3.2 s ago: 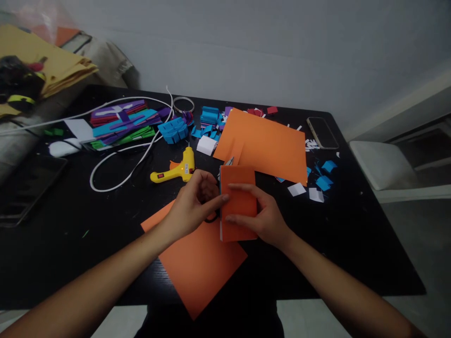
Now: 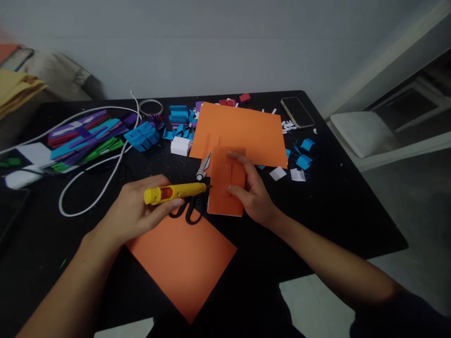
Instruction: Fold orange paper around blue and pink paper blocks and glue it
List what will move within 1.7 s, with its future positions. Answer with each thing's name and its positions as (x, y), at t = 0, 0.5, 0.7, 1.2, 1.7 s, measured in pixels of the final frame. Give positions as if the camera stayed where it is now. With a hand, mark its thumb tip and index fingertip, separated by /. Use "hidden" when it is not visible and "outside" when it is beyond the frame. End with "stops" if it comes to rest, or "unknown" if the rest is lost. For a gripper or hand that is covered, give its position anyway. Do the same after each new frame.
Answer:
folded orange paper booklet: (227, 181) (226, 182) (225, 183) (220, 190) (217, 194)
yellow glue gun: (174, 192) (164, 170) (166, 171) (155, 178) (155, 178)
left hand: (181, 198)/(167, 207) (167, 181)/(162, 174) (162, 184)/(162, 171) (199, 188)/(208, 174) (208, 188)/(212, 192)
right hand: (228, 186)/(228, 154) (227, 187)/(227, 154) (226, 187)/(226, 154) (217, 197)/(218, 162) (214, 202)/(214, 166)

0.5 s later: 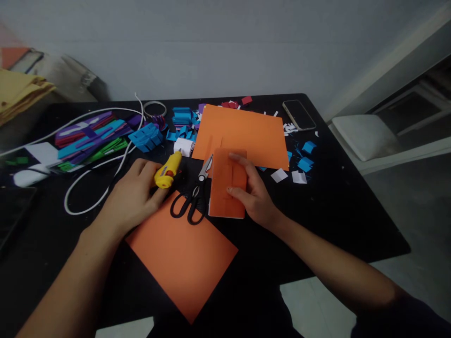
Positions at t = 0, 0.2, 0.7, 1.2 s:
folded orange paper booklet: (228, 183) (228, 184) (222, 191) (219, 195)
yellow glue gun: (168, 171) (169, 172) (159, 178) (159, 178)
left hand: (170, 181)/(165, 174) (165, 184)/(165, 172) (201, 188)/(210, 175) (210, 189)/(214, 192)
right hand: (229, 188)/(230, 156) (228, 188)/(229, 156) (219, 198)/(221, 163) (216, 202)/(217, 167)

